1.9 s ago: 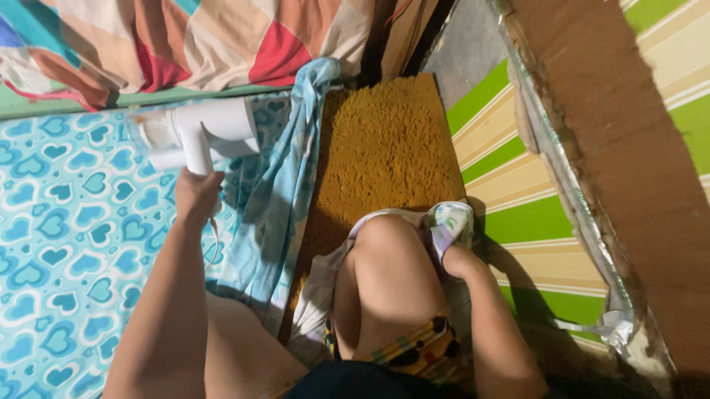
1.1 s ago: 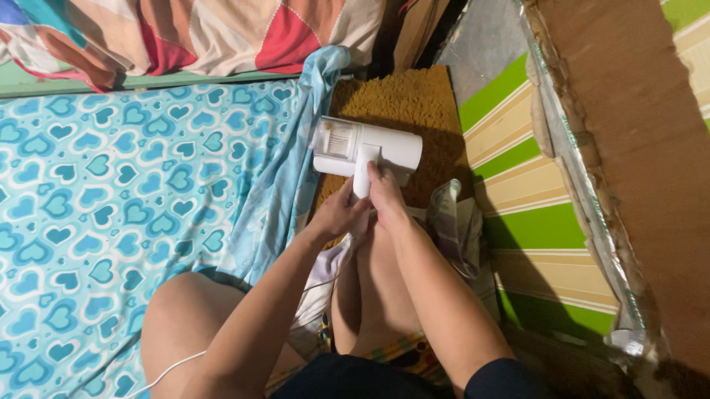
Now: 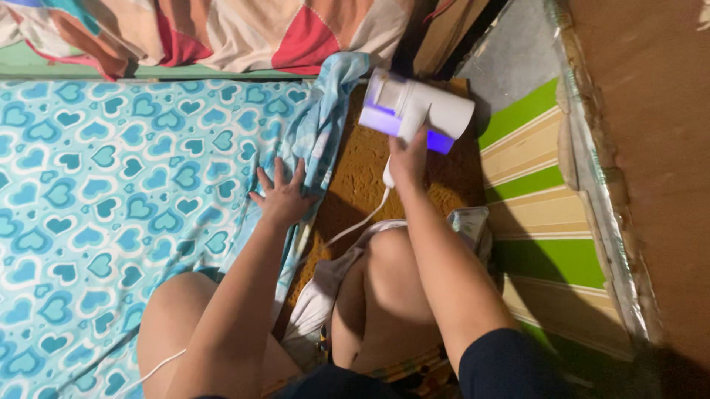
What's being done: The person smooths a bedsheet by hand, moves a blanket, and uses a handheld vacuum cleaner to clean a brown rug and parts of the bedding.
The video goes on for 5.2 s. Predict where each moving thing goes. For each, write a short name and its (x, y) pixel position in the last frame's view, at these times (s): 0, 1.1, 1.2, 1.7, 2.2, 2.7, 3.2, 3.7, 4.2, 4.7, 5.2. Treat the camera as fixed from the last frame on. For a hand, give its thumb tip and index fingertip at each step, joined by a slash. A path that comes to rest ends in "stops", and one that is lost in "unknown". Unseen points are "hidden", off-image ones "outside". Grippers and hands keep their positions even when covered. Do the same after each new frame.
white handheld vacuum cleaner: (415, 115) (393, 167) (396, 166) (435, 138) (429, 169) (428, 160) (413, 138) (406, 168) (399, 185) (388, 187) (371, 176)
white charging cable: (338, 237) (189, 278) (187, 282) (348, 274) (357, 318) (356, 275) (356, 300) (358, 304) (361, 308) (361, 307) (353, 301)
left hand: (318, 200)/(303, 161) (316, 202)/(300, 161) (316, 203)/(299, 162) (315, 208)/(299, 166) (314, 200)/(296, 159) (316, 195)/(299, 152) (310, 199)/(294, 155) (309, 200)/(293, 156) (304, 204)/(291, 159) stops
right hand: (391, 137)/(417, 116) (360, 187)/(387, 179) (363, 187)/(386, 179) (423, 168)/(439, 155) (432, 200)/(437, 195) (430, 194)/(439, 189) (413, 162)/(416, 170) (416, 199)/(417, 202) (414, 216)/(419, 205) (410, 218)/(413, 201) (390, 206)/(393, 207)

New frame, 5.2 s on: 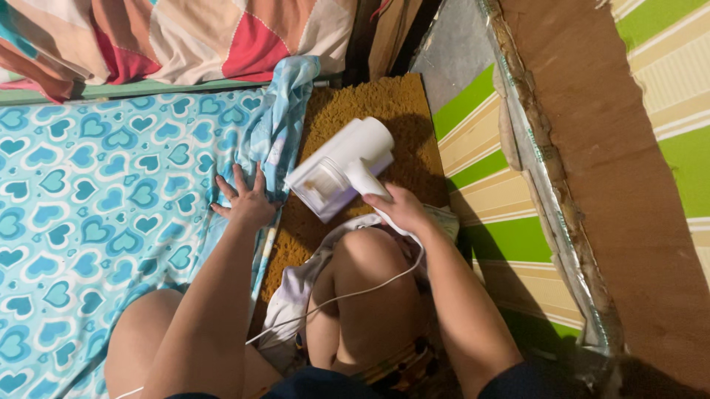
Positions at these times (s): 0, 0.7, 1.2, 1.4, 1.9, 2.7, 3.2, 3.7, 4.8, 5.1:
white handheld vacuum cleaner: (345, 170) (377, 144) (402, 150) (400, 128) (407, 173) (392, 154) (388, 178) (353, 142) (356, 177) (338, 164)
white charging cable: (338, 297) (341, 306) (346, 324) (342, 300) (347, 335) (349, 325) (354, 330) (336, 296) (352, 320) (351, 320)
left hand: (283, 205)/(260, 162) (282, 207)/(262, 165) (282, 209)/(262, 165) (274, 210)/(262, 164) (282, 209)/(262, 167) (271, 213)/(262, 166) (279, 212)/(260, 169) (273, 212)/(256, 166) (276, 215)/(264, 170) (277, 216)/(265, 171)
right hand: (366, 198)/(372, 198) (379, 170)/(391, 174) (399, 177)/(413, 182) (395, 154)/(407, 158) (409, 201)/(420, 204) (396, 179)/(405, 188) (399, 202)/(405, 206) (364, 165)/(372, 171) (377, 196)/(386, 198) (355, 181)/(367, 185)

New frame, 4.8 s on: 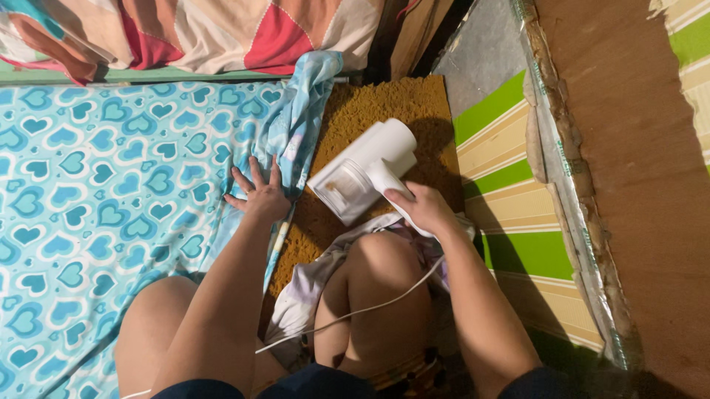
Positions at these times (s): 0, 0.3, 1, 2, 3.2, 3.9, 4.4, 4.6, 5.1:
white handheld vacuum cleaner: (368, 172) (352, 157) (358, 161) (378, 190) (91, 232) (77, 222) stops
white charging cable: (349, 314) (349, 313) (351, 312) (352, 319) outside outside (97, 350) (90, 307) (90, 307)
light blue blanket: (288, 139) (288, 139) (288, 139) (288, 139) (288, 139) (288, 139) (288, 139) (288, 139) (266, 208)
left hand: (282, 202)/(275, 156) (284, 203)/(276, 157) (290, 201)/(273, 158) (277, 210)/(272, 164) outside outside (28, 363)/(6, 358) outside (302, 235)/(277, 216)
right hand: (387, 193)/(394, 196) (367, 176)/(377, 181) (375, 174)/(371, 182) (398, 203)/(395, 213) (93, 260)/(107, 243) (171, 305)/(196, 278) (206, 263)/(211, 253) (277, 202)/(285, 180) (322, 189)/(325, 168)

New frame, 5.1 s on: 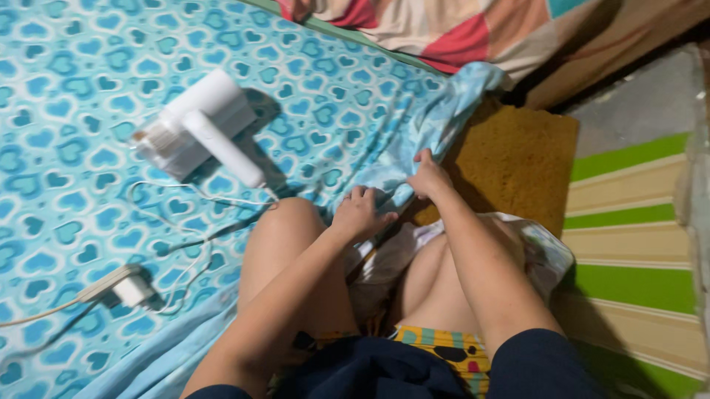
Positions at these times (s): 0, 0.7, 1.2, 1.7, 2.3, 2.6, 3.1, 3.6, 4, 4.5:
light blue blanket: (383, 183) (407, 155) (176, 334) (135, 387) (133, 370) (138, 363) (201, 323) (205, 330) (149, 364) (152, 393)
blue heart-patterned bedsheet: (166, 166) (166, 166) (166, 166) (156, 236) (112, 250) (118, 231) (164, 194) (163, 225) (52, 373) (52, 373)
left hand: (396, 219)/(373, 191) (386, 198)/(366, 179) (293, 228)/(282, 212) (170, 341)/(139, 323) (160, 302)/(151, 325) (167, 295)/(155, 322) (184, 285)/(179, 303) (181, 280)/(166, 294) (202, 389)/(151, 345) (171, 391)/(161, 370)
right hand: (411, 179)/(420, 161) (415, 163)/(440, 137) (317, 205)/(307, 188) (314, 196)/(320, 175) (324, 199)/(335, 180) (331, 203)/(340, 185) (328, 191)/(338, 178) (323, 190)/(332, 174) (249, 285)/(236, 250) (248, 321)/(248, 318)

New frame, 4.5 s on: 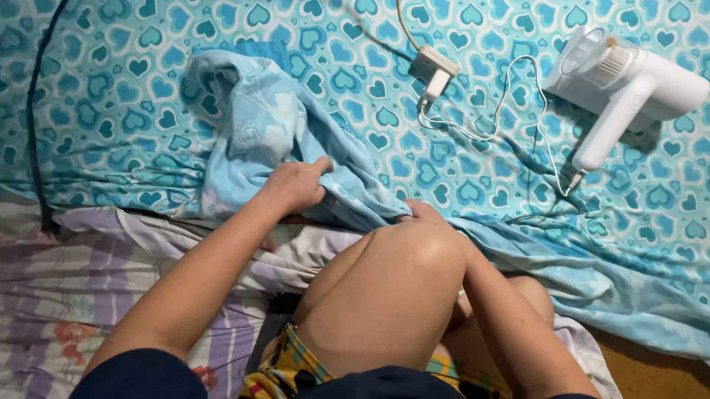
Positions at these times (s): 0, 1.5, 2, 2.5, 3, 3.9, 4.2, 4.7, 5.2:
light blue blanket: (316, 172) (303, 186) (285, 194) (254, 196) (239, 209) (256, 216) (253, 216) (209, 243) (242, 236)
purple striped floral sheet: (117, 288) (117, 288) (117, 288) (117, 288) (117, 288) (78, 394) (85, 395) outside outside
left hand: (322, 186)/(330, 165) (309, 222)/(306, 213) (294, 177)/(285, 145) (238, 210)/(230, 200) (242, 191)/(203, 153) (115, 227)/(88, 242) (138, 235)/(124, 230) (135, 242)/(93, 248) (149, 339)/(130, 329)
right hand: (402, 221)/(395, 213) (379, 236)/(372, 219) (354, 181)/(349, 154) (272, 232)/(266, 204) (264, 261)/(247, 226) (271, 214)/(265, 194) (269, 220)/(262, 193) (176, 271)/(151, 213) (226, 262)/(203, 238)

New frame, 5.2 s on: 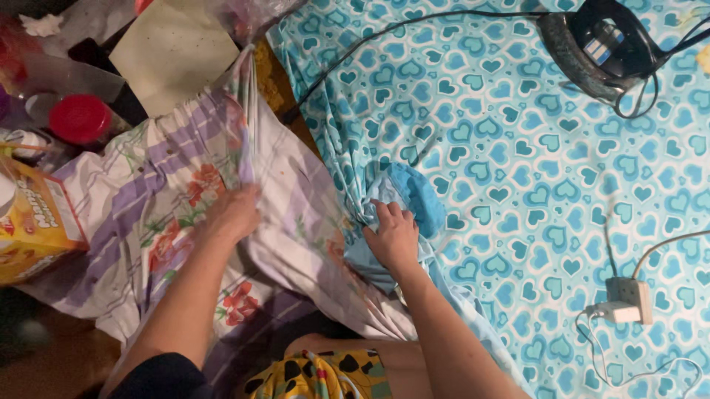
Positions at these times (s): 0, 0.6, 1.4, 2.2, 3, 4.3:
light blue blanket: (394, 227) (393, 226) (380, 234) (309, 264) (258, 273) (258, 273)
blue heart-patterned bedsheet: (521, 194) (521, 194) (521, 195) (506, 197) (489, 166) (514, 101)
purple striped floral sheet: (200, 216) (186, 211) (130, 232) stops
left hand: (260, 212)/(254, 191) (305, 159)/(303, 148) (320, 129)/(308, 123) (242, 130)/(220, 126) (249, 138)/(230, 133) (284, 174)/(276, 170)
right hand: (366, 229)/(373, 200) (370, 226)/(376, 206) (342, 252)/(339, 227) (316, 279)/(322, 237) (370, 175)/(381, 136) (369, 181)/(363, 150)

